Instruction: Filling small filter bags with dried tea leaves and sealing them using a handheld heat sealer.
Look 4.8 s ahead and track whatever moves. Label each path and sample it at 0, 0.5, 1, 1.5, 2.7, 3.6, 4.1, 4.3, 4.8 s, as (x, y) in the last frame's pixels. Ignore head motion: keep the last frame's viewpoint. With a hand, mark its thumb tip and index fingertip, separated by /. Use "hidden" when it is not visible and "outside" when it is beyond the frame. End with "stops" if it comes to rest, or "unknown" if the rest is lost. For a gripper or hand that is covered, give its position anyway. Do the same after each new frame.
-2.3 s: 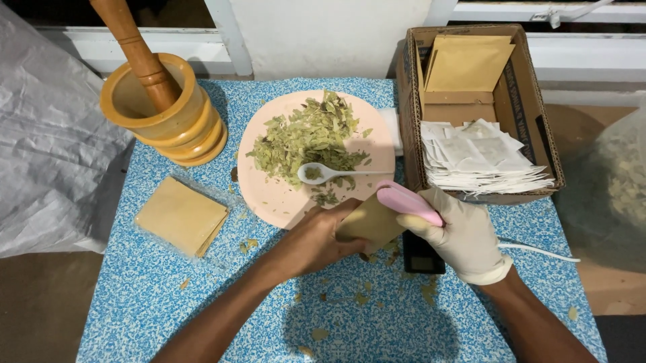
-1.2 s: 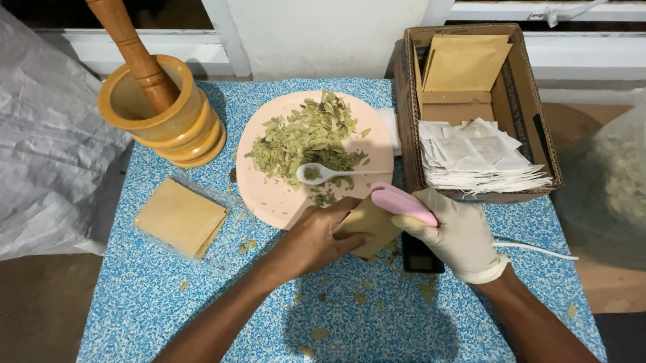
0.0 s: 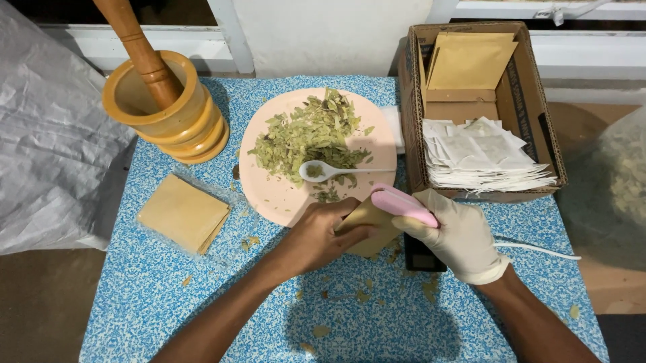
left hand: (371, 228)/(367, 225) (372, 227)/(365, 232) (370, 224)/(363, 233) (369, 216)/(363, 226) (364, 212)/(364, 215) (362, 211)/(361, 211) (363, 209)/(357, 213) (364, 210)/(357, 216) (362, 211)/(352, 224)

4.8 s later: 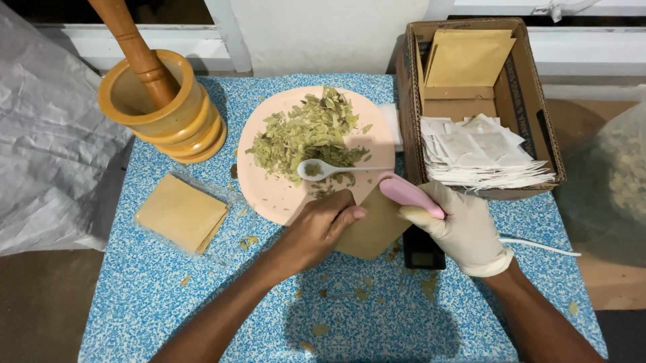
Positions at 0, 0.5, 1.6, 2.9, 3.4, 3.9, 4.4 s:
left hand: (361, 210)/(351, 222) (363, 212)/(349, 231) (365, 212)/(359, 214) (364, 209)/(362, 210) stops

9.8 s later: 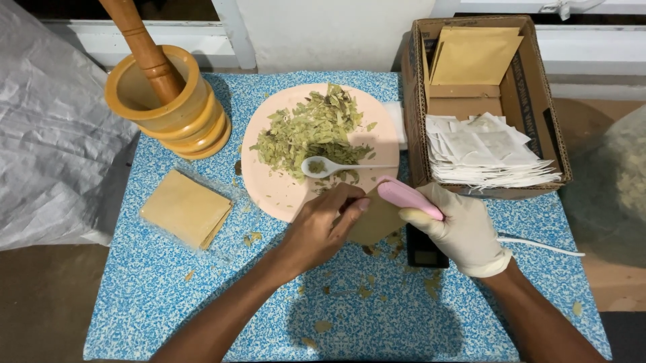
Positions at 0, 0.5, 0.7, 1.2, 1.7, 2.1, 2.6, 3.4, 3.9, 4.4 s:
pink handheld heat sealer: (410, 200) (407, 200) (407, 200) (407, 199) (406, 201) (406, 199) (418, 193) (407, 198) (456, 220) (494, 239)
brown paper pouch: (374, 218) (373, 219) (372, 220) (373, 219) (374, 220) (374, 221) (377, 211) (372, 216) (374, 198) (372, 198)
left hand: (364, 206)/(364, 201) (364, 205)/(367, 200) (366, 206)/(367, 202) (366, 206)/(367, 202) (367, 207)/(367, 199) (368, 206)/(369, 199) (370, 220)/(369, 188) (367, 207)/(367, 203) (352, 198)/(355, 200) (353, 197)/(353, 198)
right hand: (406, 210)/(416, 199) (402, 212)/(413, 201) (401, 211)/(413, 200) (401, 212)/(411, 201) (400, 211)/(412, 202) (402, 211)/(413, 199) (409, 209)/(423, 190) (400, 213)/(412, 193) (449, 252)/(470, 201) (481, 262)/(517, 220)

